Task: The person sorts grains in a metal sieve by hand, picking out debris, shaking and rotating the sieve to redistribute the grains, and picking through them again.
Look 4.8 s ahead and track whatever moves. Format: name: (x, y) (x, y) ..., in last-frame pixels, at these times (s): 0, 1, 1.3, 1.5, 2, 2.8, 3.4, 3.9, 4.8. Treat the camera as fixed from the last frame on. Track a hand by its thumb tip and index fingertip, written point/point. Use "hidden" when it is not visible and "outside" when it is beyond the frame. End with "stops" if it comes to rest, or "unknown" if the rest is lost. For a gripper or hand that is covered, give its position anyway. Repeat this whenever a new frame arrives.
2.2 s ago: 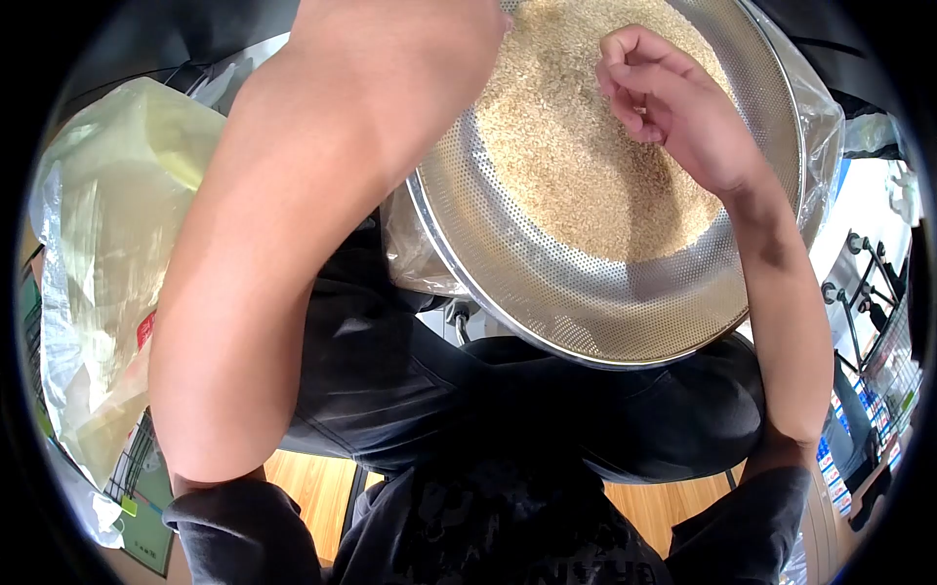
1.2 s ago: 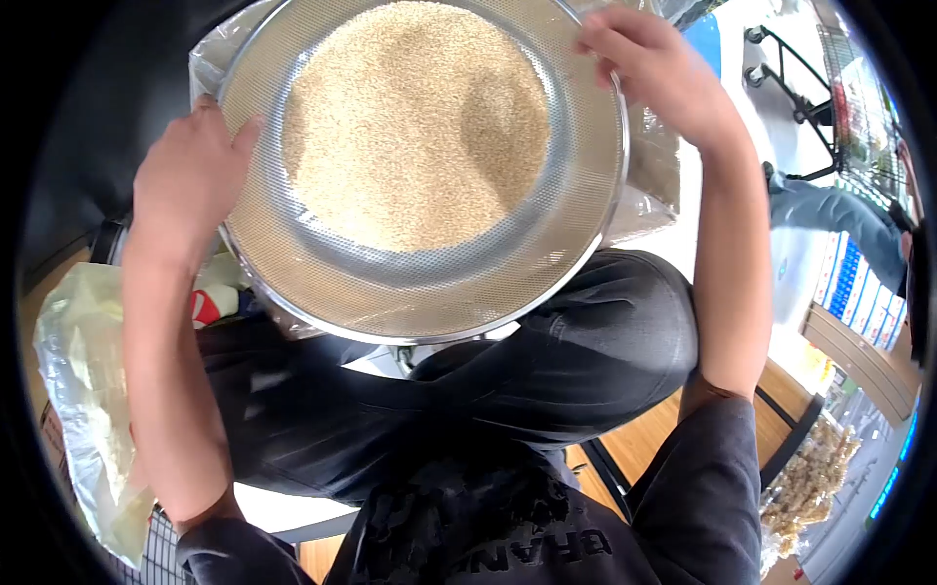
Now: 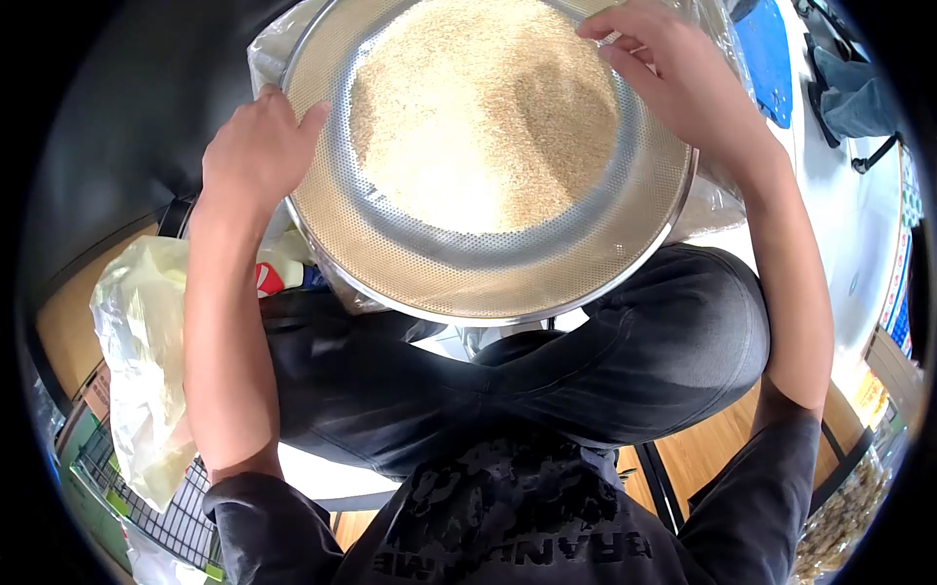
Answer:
round metal sieve with grains: (488, 117) (477, 133) (477, 133) (470, 136) (466, 138) (459, 146) (477, 130) (470, 119) (457, 127)
right hand: (612, 55)/(598, 41) (553, 110)/(553, 103) (552, 108)/(556, 99) (551, 98)/(561, 95) (551, 97)/(554, 89) (550, 102)/(546, 96) (713, 32)/(701, 41) (674, 42)/(669, 34) (621, 47)/(632, 13)

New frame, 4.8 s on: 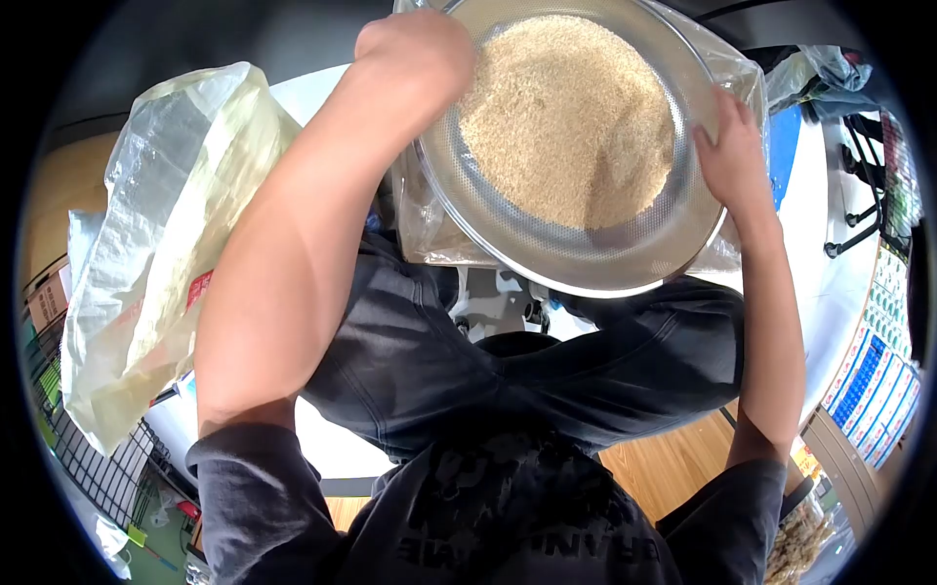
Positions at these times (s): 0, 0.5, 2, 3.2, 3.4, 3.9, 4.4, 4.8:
round metal sieve with grains: (568, 129) (587, 154) (591, 131) (636, 91) (640, 83) (641, 85) (633, 81) (576, 129)
left hand: (451, 52)/(421, 43) outside outside outside outside outside outside outside
right hand: (698, 120)/(712, 98) (756, 162)/(753, 183) (764, 150)/(761, 181) (802, 151)/(789, 181) (804, 144)/(791, 178) (803, 147)/(791, 186) (795, 145)/(785, 183) (754, 141)/(745, 166)

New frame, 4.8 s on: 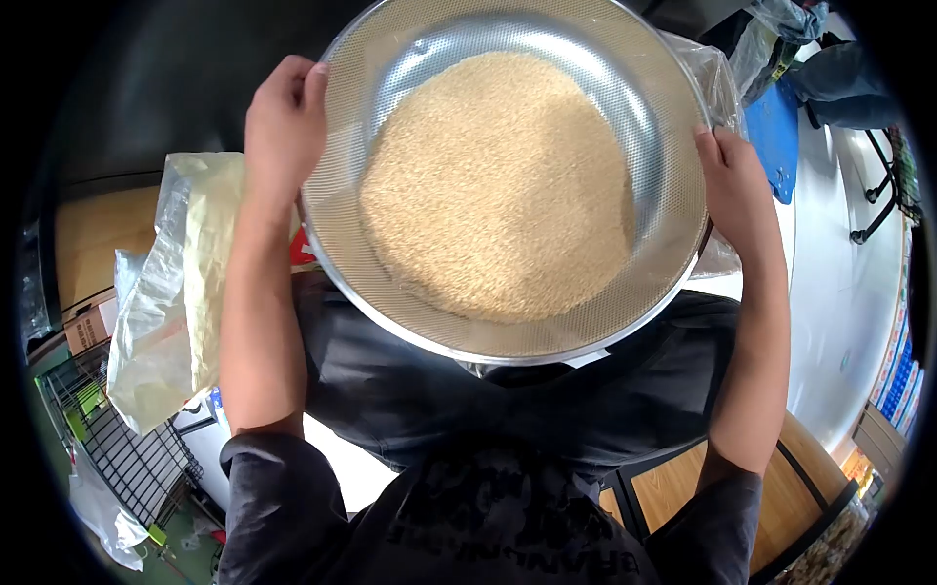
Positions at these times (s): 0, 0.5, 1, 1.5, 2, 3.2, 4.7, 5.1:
round metal sieve with grains: (508, 158) (551, 161) (542, 155) (521, 152) (517, 151) (536, 155) (550, 149) (561, 138)
left hand: (326, 65)/(324, 77) (376, 65)/(366, 72) (371, 59)/(364, 66) (352, 60)/(344, 69) (349, 61)/(344, 71) (358, 65)/(348, 73) (371, 64)/(362, 72) (378, 62)/(370, 69)
right hand: (701, 124)/(706, 154) (713, 123)/(718, 142) (720, 127)/(724, 151) (705, 125)/(714, 153) (701, 125)/(711, 150) (704, 132)/(712, 159) (717, 139)/(722, 160) (719, 130)/(727, 153)

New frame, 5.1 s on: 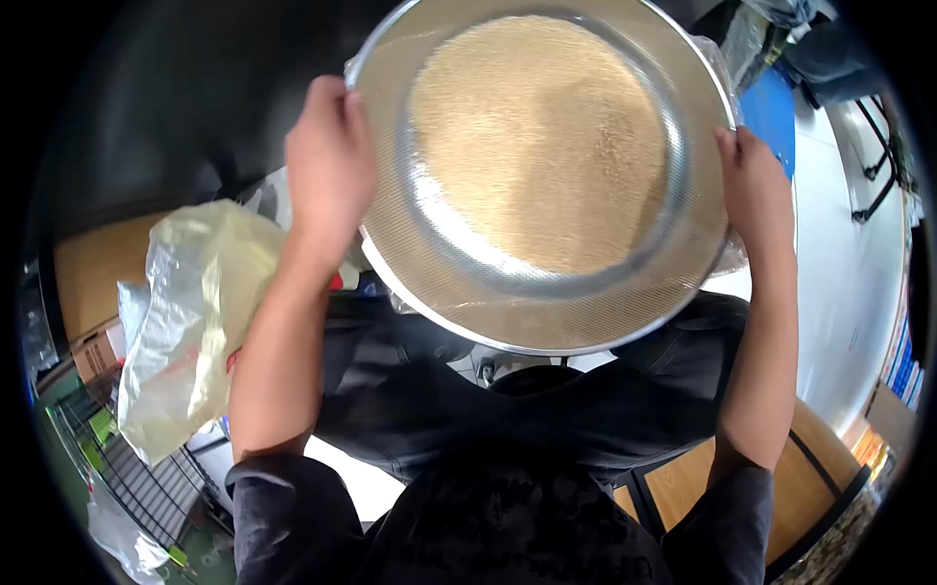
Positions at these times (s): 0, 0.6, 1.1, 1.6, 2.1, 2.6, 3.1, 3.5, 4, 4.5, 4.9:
round metal sieve with grains: (542, 154) (547, 169) (500, 173) (537, 168) (537, 170) (536, 167) (533, 178) (529, 179) (529, 180) (527, 176) (535, 170)
left hand: (342, 91)/(337, 98) (355, 99)/(348, 103) (316, 110)/(312, 108) (345, 100)/(336, 99) (374, 109)/(364, 105) (381, 112)/(369, 107) stops
right hand: (713, 128)/(723, 152) (713, 125)/(722, 148) (693, 124)/(706, 145) (715, 128)/(727, 155) (693, 140)/(707, 160) (684, 141)/(695, 138) (606, 175)/(604, 171) (605, 174)/(604, 173) (603, 178)/(602, 174) (630, 140)/(631, 138) (710, 129)/(708, 136)

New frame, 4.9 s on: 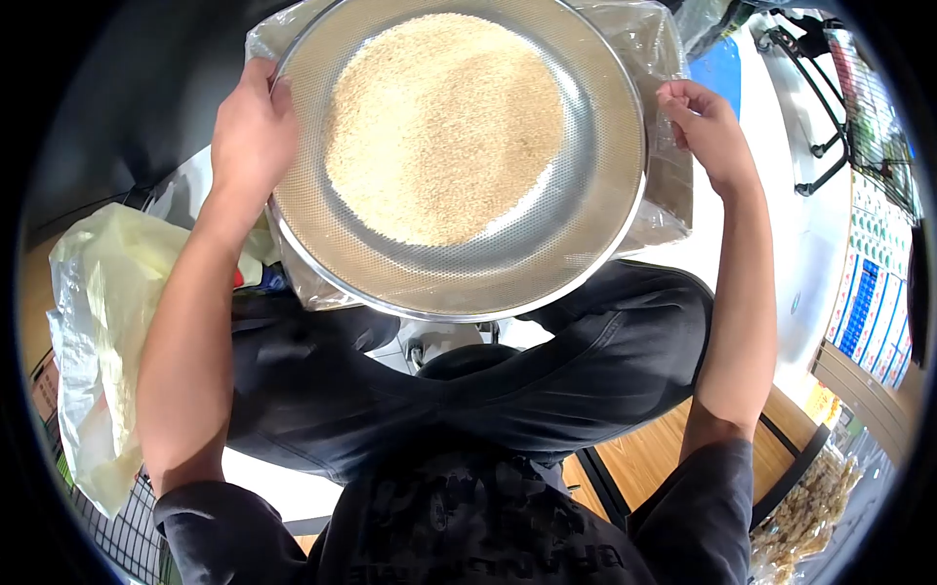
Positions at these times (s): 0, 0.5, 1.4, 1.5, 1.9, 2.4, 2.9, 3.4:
round metal sieve with grains: (455, 137) (455, 137) (440, 136) (440, 135) (411, 127) (365, 123) (356, 126) (355, 126)
left hand: (282, 79)/(273, 72) (282, 78)/(275, 72) (283, 83)/(274, 78) (283, 83)/(275, 79) (277, 91)/(268, 88) (261, 110)/(259, 97) stops
right hand: (658, 95)/(655, 101) (656, 86)/(648, 89) (593, 63)/(597, 39) (542, 48)/(537, 20) (385, 41)/(385, 38) (373, 43)/(372, 41) (373, 48)/(371, 43) (367, 49)/(372, 41)

